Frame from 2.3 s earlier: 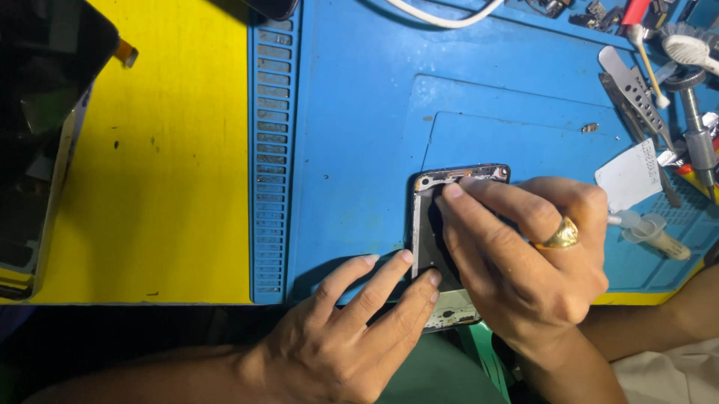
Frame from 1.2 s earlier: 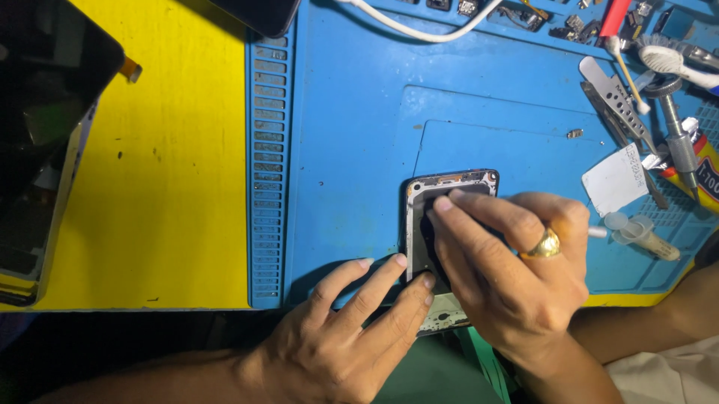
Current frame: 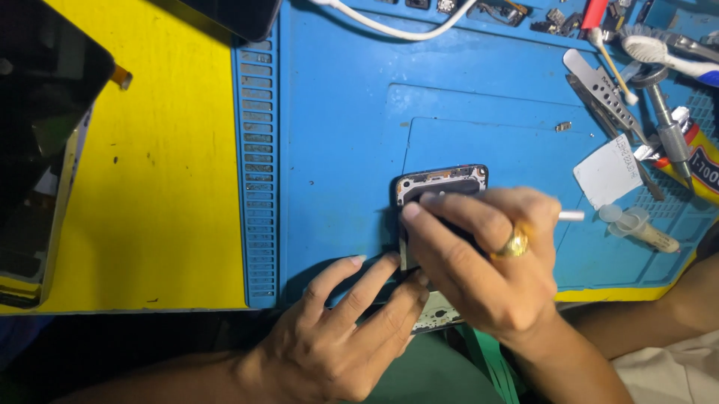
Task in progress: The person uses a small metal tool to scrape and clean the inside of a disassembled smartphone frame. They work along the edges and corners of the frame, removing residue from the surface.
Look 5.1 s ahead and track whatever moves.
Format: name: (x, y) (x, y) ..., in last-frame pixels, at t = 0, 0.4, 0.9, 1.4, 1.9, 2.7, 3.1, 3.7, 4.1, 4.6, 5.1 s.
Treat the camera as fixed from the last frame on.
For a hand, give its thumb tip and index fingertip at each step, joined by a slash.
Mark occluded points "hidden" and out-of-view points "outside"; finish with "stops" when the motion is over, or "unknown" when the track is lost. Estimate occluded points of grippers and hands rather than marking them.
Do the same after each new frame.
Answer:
disassembled smartphone frame: (434, 247) (438, 247) (436, 248) (436, 248) (437, 247) (437, 246) (439, 243) (438, 242) (440, 248) (447, 258) (443, 249)
thin metal craft knife: (489, 212) (469, 225) (461, 290) (453, 290) (457, 291) (490, 261) (485, 257) (488, 244) (499, 230) (518, 233) (502, 242)
left hand: (418, 319)/(423, 289) (417, 315)/(421, 295) (415, 331)/(418, 294) (399, 335)/(412, 311) (404, 333)/(409, 314) (416, 325)/(417, 299) (413, 322)/(416, 293) (415, 319)/(416, 293) (418, 331)/(410, 308) (400, 246)/(387, 276) (416, 274)/(384, 201)
right hand: (410, 219)/(408, 207) (468, 236)/(447, 213) (436, 303)/(430, 263) (417, 311)/(414, 269) (416, 313)/(415, 268) (436, 265)/(427, 252) (436, 266)/(427, 252) (428, 244)/(426, 235) (435, 222)/(437, 216) (456, 221)/(453, 213) (432, 247)/(430, 236)

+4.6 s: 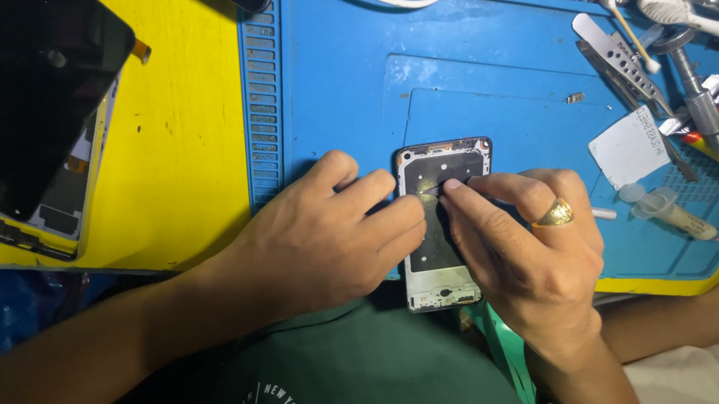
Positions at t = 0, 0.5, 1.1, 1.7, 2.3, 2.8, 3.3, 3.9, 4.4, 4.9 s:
disassembled smartphone frame: (442, 224) (441, 219) (439, 217) (437, 214) (433, 215) stops
thin metal craft knife: (517, 202) (501, 212) (491, 196) (489, 196) (489, 182) (490, 184) (490, 198) (493, 188) (493, 185) (489, 175)
left hand: (393, 210)/(382, 243) (416, 246)/(381, 168) (400, 231)/(393, 146) (401, 230)/(393, 145) (396, 239)/(389, 144) stops
right hand: (455, 191)/(451, 182) (431, 218)/(429, 205) (430, 205)/(429, 192) (427, 204)/(426, 190) (423, 191)/(422, 174) (422, 183)/(423, 167) (419, 191)/(425, 177) (419, 179)/(419, 172) (419, 181)/(422, 173) (420, 172)/(423, 155)

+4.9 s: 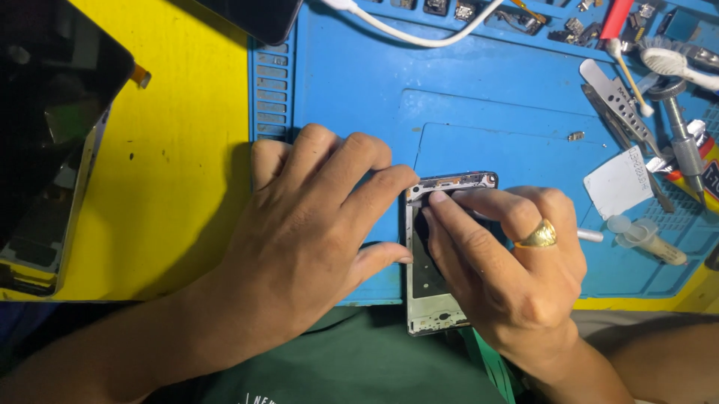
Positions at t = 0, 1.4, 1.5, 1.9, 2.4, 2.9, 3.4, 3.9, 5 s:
disassembled smartphone frame: (444, 254) (443, 256) (443, 256) (441, 261) (458, 276) (445, 278) (467, 248) (482, 242) (463, 235)
thin metal craft knife: (506, 219) (512, 215) (513, 213) (511, 217) (550, 244) (633, 244) (659, 282) (637, 260) (468, 273)
left hand: (403, 267)/(402, 180) (405, 265)/(405, 180) (405, 268)/(402, 184) (405, 268)/(404, 183) (423, 203)/(424, 207) (484, 271)/(480, 255) (428, 284)/(431, 237) (443, 291)/(452, 220) (385, 218)/(402, 229)
right hand: (436, 210)/(439, 194) (436, 195)/(438, 188) (437, 201)/(438, 190) (441, 189)/(443, 185) (510, 226)/(514, 221) (608, 226)/(613, 208) (619, 251)/(628, 240) (610, 219)/(627, 209) (432, 259)/(423, 258)

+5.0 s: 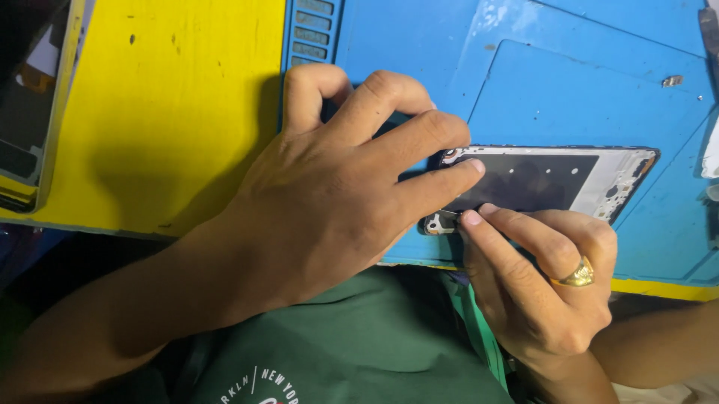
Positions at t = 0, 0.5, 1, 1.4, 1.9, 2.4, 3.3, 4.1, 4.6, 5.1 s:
disassembled smartphone frame: (534, 185) (529, 191) (532, 190) (531, 192) (533, 193) (548, 195) (540, 197) stops
thin metal craft knife: (526, 235) (521, 242) (520, 246) (524, 246) (527, 246) (567, 238) (590, 265) (580, 262) (514, 305) (564, 247)
left hand: (443, 157)/(463, 171) (442, 162)/(458, 176) (449, 173)/(462, 173) (451, 175)/(464, 175) (444, 166)/(465, 177) (449, 208)/(424, 216) (487, 268)/(447, 248) (283, 385)/(229, 387) (443, 340)/(388, 344) (456, 252)/(408, 284)
right hand: (482, 216)/(471, 214) (476, 226)/(464, 223) (470, 238)/(463, 229) (472, 238)/(463, 228) (468, 243)/(459, 230) (510, 226)/(505, 220) (519, 257)/(526, 250) (515, 254)/(522, 247) (455, 315)/(452, 300) (513, 237)/(507, 230)

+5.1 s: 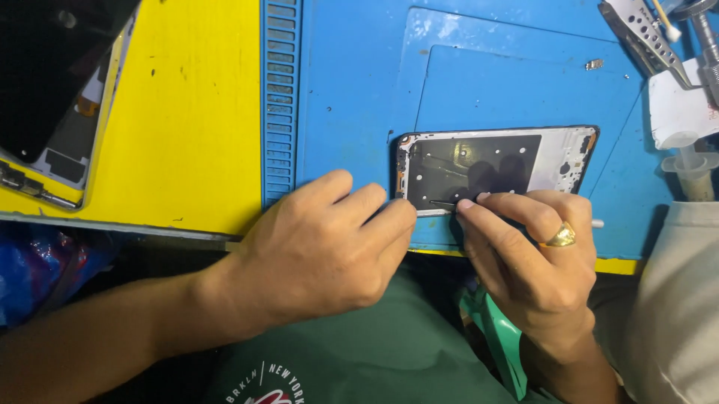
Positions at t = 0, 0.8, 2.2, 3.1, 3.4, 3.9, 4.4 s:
thin metal craft knife: (515, 212) (509, 212) (511, 212) (486, 213) (486, 210) (494, 209) (494, 210)
left hand: (407, 214)/(375, 249) (368, 323)/(327, 320) (354, 273)/(333, 276) (394, 195)/(416, 167) (384, 191)/(414, 166) stops
right hand: (471, 208)/(464, 202) (469, 209)/(462, 203) (468, 212)/(464, 203) (429, 215)/(427, 207) (428, 215)/(425, 205) (429, 215)/(429, 206) (453, 207)/(422, 205)

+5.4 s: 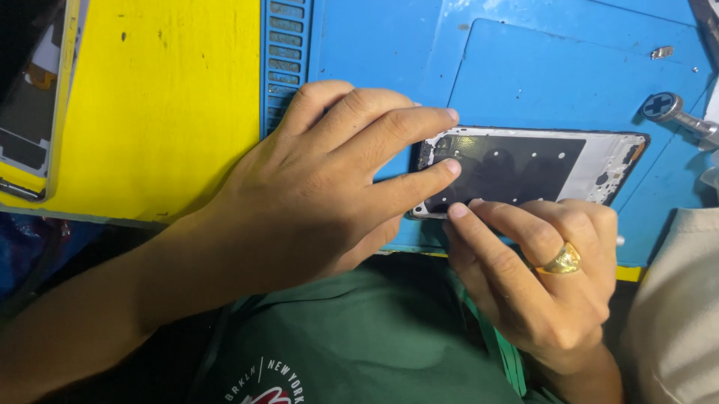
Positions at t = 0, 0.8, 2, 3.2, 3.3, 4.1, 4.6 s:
thin metal craft knife: (524, 226) (516, 224) (523, 245) (520, 259) (542, 248) (575, 232) (584, 226)
left hand: (383, 194)/(443, 171) (417, 158)/(443, 165) (400, 163)/(444, 169) (425, 182)/(442, 183) (426, 194)/(423, 188) (448, 227)/(416, 231) (481, 259)/(448, 257)
right hand: (455, 222)/(456, 211) (437, 220)/(443, 211) (437, 209)/(439, 218) (449, 240)/(455, 227) (472, 230)/(479, 221) (542, 211)/(501, 204) (564, 213)/(515, 196)

